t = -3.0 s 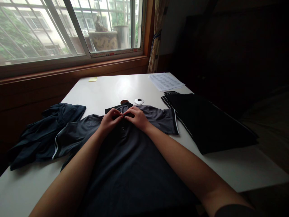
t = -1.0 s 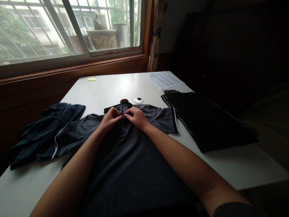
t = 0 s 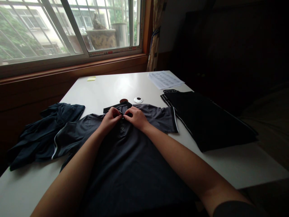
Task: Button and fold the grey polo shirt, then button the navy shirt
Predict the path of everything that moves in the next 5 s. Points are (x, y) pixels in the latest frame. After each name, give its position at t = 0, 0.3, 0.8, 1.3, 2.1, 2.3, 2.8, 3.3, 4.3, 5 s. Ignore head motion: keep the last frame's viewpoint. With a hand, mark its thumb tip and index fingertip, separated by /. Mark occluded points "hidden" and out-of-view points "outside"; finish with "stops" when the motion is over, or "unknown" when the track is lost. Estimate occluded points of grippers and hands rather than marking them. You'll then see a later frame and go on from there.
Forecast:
left hand: (122, 116)/(119, 114) (122, 116)/(119, 115) (121, 116)/(120, 114) (116, 114)/(118, 111) (107, 114)/(108, 109) (107, 113)/(108, 112) (104, 113)/(104, 113) (107, 116)/(108, 114) (98, 109)/(97, 104) (111, 116)/(111, 110)
right hand: (125, 116)/(125, 115) (124, 116)/(125, 116) (127, 114)/(125, 112) (128, 115)/(124, 112) (129, 114)/(125, 108) (129, 114)/(126, 109) (129, 113)/(127, 110) (126, 117)/(123, 111) (126, 117)/(122, 114) (121, 124)/(119, 114)

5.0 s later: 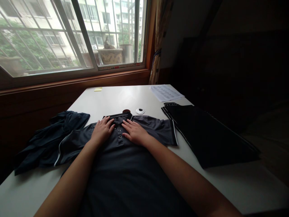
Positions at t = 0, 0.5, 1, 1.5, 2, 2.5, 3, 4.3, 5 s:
grey polo shirt with white trim: (125, 168) (125, 168) (125, 168) (125, 167) (125, 169) (126, 174) (127, 179) (125, 172) (126, 161)
left hand: (114, 125)/(114, 119) (113, 126)/(114, 119) (113, 125)/(111, 115) (109, 125)/(106, 115) (96, 126)/(96, 120) (95, 136)/(97, 128) (87, 165)/(92, 151) (107, 130)/(107, 124) (108, 122)/(107, 116)
right hand: (123, 134)/(121, 124) (123, 134)/(122, 124) (127, 129)/(128, 121) (141, 122)/(142, 115) (149, 121)/(149, 115) (157, 125)/(156, 119) (160, 132)/(158, 125) (138, 129)/(138, 123) (139, 120)/(138, 115)

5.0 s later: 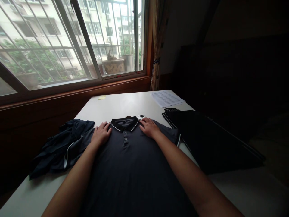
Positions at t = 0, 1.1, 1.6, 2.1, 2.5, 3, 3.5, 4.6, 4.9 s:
grey polo shirt with white trim: (129, 168) (129, 167) (130, 168) (129, 169) (129, 166) (130, 163) stops
left hand: (111, 129)/(110, 123) (111, 130)/(110, 123) (111, 129)/(110, 123) (139, 133)/(141, 127) (155, 128)/(153, 122) (154, 128)/(153, 121) (154, 128)/(155, 126) (149, 120)/(149, 122) (145, 131)/(148, 123)
right hand: (140, 126)/(140, 121) (163, 129)/(164, 128) (173, 126)/(174, 125) (172, 119)/(174, 117) (170, 127)/(174, 118) (178, 133)/(172, 125) (177, 133)/(173, 121) (165, 139)/(158, 132) (163, 142)/(164, 140)

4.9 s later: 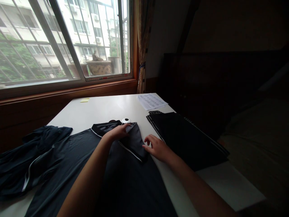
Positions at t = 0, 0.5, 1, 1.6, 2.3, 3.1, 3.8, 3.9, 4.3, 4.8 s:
left hand: (128, 135)/(131, 126) (127, 132)/(131, 124) (139, 133)/(139, 125) (139, 133)/(138, 124) unknown
right hand: (145, 146)/(146, 143) (144, 154)/(142, 147) (144, 157)/(148, 157) (143, 154)/(147, 156) (142, 154)/(148, 157) (140, 164)/(142, 159) (142, 164)/(143, 160) (142, 164)/(143, 160) (142, 165)/(143, 161) (144, 162)/(144, 161)

